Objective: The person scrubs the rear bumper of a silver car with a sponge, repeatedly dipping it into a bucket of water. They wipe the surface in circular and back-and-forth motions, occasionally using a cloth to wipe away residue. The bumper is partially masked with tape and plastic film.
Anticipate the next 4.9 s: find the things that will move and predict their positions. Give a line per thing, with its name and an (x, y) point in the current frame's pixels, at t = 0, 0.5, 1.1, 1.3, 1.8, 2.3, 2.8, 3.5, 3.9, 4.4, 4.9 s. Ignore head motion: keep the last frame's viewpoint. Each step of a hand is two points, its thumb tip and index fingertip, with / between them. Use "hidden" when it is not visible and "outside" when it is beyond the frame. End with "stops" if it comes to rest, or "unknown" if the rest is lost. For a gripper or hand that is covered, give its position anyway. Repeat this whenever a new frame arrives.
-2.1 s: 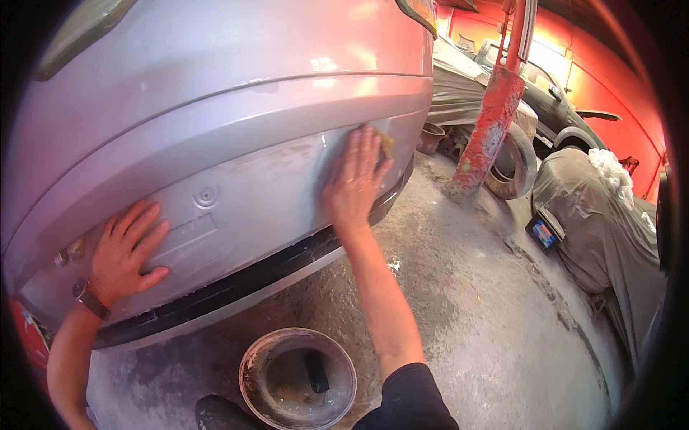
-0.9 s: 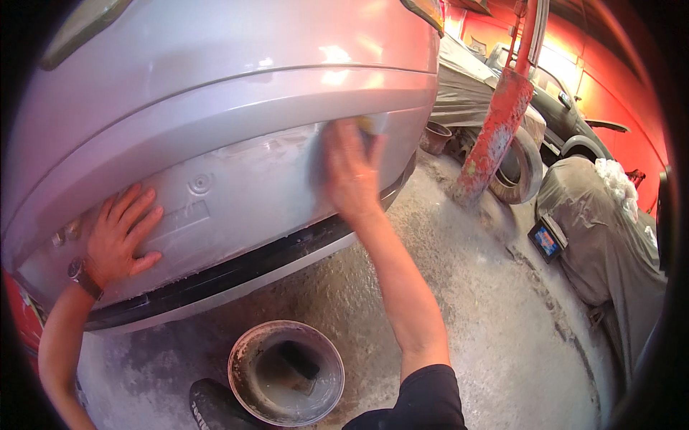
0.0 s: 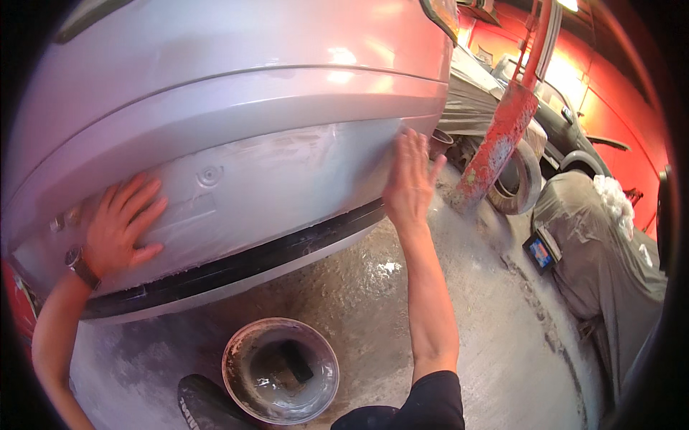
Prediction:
yellow sponge with gray sanding sheet: (410, 142) (355, 162) (347, 174) (355, 139) (360, 152) (382, 142) (377, 138) (366, 135) (360, 134) (418, 138) (378, 134)
right hand: (395, 168)/(395, 133) (318, 189)/(335, 152) (310, 202)/(329, 167) (307, 160)/(333, 122) (321, 179)/(340, 144) (345, 166)/(365, 131) (338, 157)/(358, 125) (323, 162)/(339, 125) (336, 161)/(338, 126) (387, 159)/(394, 128) (369, 167)/(365, 127)

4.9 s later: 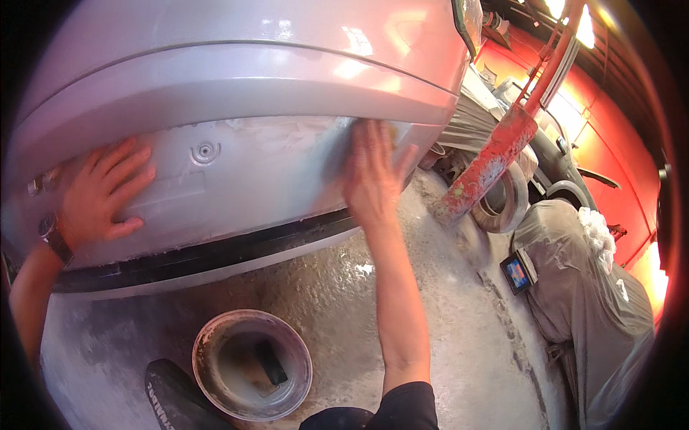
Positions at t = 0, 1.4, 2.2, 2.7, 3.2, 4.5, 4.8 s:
yellow sponge with gray sanding sheet: (382, 135) (388, 144) (374, 178) (391, 160) (387, 172) (384, 144) (326, 218)
right hand: (367, 167)/(371, 126) (335, 158)/(370, 129) (329, 193)/(356, 166) (346, 174)/(376, 145) (348, 172)/(381, 149) (341, 156)/(366, 128) (389, 188)/(401, 164)

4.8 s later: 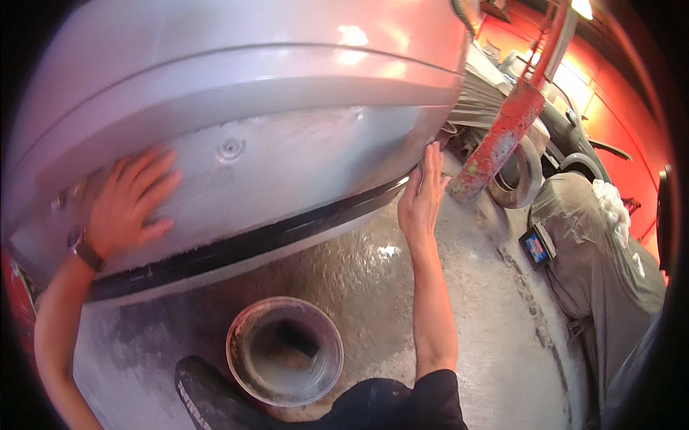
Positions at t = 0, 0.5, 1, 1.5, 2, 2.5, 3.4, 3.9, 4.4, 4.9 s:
yellow sponge with gray sanding sheet: (353, 202) (294, 289) (261, 337) (369, 136) (406, 125) (359, 124) (367, 123) (300, 126) (335, 121) (339, 124)
left hand: (162, 216)/(175, 169) (179, 204)/(193, 161) (182, 215)/(198, 171) (180, 212)/(192, 168) (175, 211)/(185, 168) stops
right hand: (411, 171)/(421, 147) (283, 350)/(276, 337) (260, 337)/(254, 334) (335, 154)/(357, 126) (359, 144)/(381, 115) (311, 133)/(347, 109) (314, 126)/(348, 106) (270, 138)/(293, 107) (295, 143)/(304, 110) (292, 144)/(316, 111)

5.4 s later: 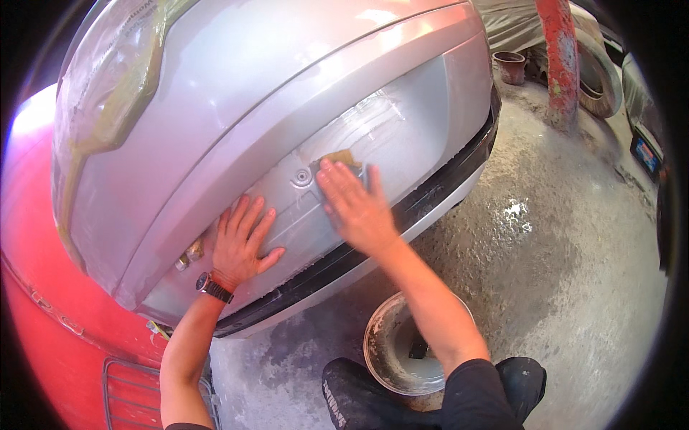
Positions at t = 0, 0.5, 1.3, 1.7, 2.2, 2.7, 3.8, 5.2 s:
yellow sponge with gray sanding sheet: (339, 168) (363, 164) (354, 163) (358, 132) (404, 110) (370, 168) (406, 121) (423, 83)
right hand: (335, 193)/(332, 157) (340, 196)/(340, 159) (345, 189)/(336, 156) (356, 167)/(338, 135) (370, 144)/(372, 109) (349, 190)/(356, 152) (378, 146)/(388, 109) (400, 117)/(397, 83)

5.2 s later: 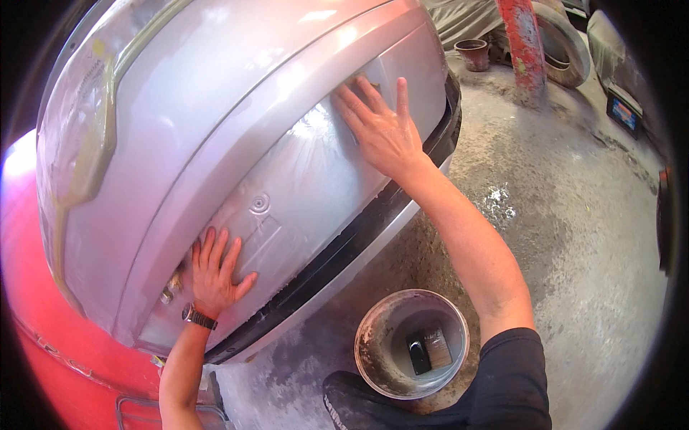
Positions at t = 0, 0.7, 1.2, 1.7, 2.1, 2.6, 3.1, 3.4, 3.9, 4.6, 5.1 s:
yellow sponge with gray sanding sheet: (364, 92) (364, 103) (352, 100) (341, 109) (369, 91) (328, 132) (296, 154) (283, 163) (353, 111) (358, 147) (364, 172)
right hand: (347, 131)/(338, 98) (339, 142)/(326, 107) (346, 137)/(329, 107) (342, 140)/(326, 109) (348, 134)/(335, 99) (299, 171)/(292, 135) (294, 186)/(282, 154) (279, 199)/(266, 168) (327, 154)/(321, 119) (330, 195)/(327, 154) (334, 202)/(336, 169)

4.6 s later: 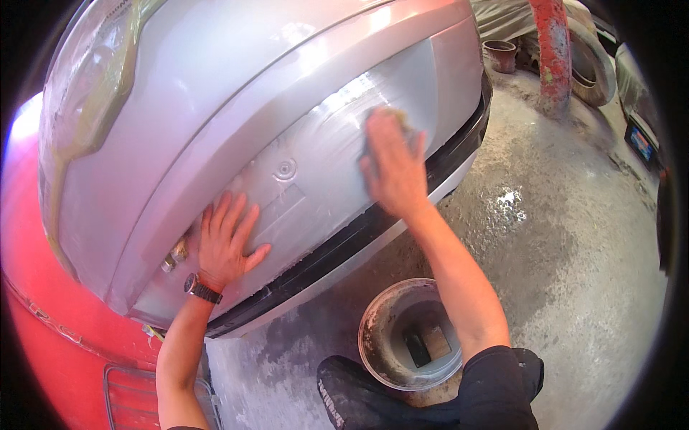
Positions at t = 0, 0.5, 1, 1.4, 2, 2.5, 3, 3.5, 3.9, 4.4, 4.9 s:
yellow sponge with gray sanding sheet: (393, 126) (394, 152) (355, 213) (356, 185) (402, 110) (315, 139) (395, 81) (416, 108) (419, 123) (440, 91) (445, 84)
right hand: (356, 172)/(360, 128) (358, 180)/(367, 145) (347, 232)/(344, 202) (350, 212)/(341, 184) (356, 148)/(367, 104) (318, 173)/(306, 136) (364, 122)/(367, 84) (387, 148)/(392, 111) (388, 160)/(397, 120) (403, 113)/(412, 78) (409, 111)/(420, 76)

